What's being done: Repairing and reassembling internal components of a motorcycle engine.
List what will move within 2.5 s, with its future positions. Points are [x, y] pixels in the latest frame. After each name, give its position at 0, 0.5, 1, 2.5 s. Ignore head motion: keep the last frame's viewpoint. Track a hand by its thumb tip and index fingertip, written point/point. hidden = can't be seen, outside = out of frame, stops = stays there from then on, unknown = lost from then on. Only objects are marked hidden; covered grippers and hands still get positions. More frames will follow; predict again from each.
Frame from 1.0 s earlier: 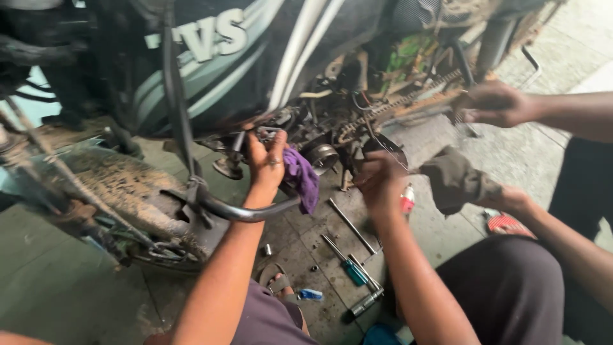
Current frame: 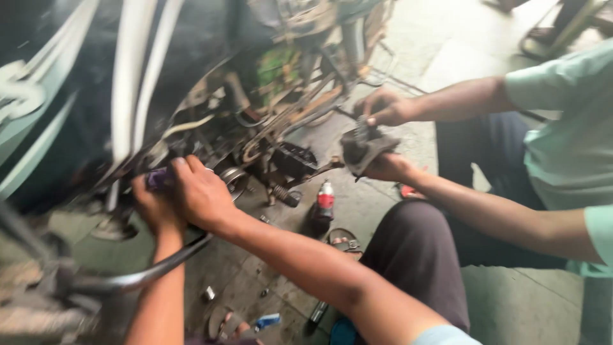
purple cloth: [161, 179] [155, 202] [161, 178] [296, 322]
left hand: [140, 179]/[153, 173] [171, 175]/[153, 176] [166, 167]/[152, 171] [162, 154]/[163, 159]
right hand: [177, 193]/[175, 167] [144, 230]/[144, 217] [166, 172]/[180, 174] [381, 137]/[373, 137]

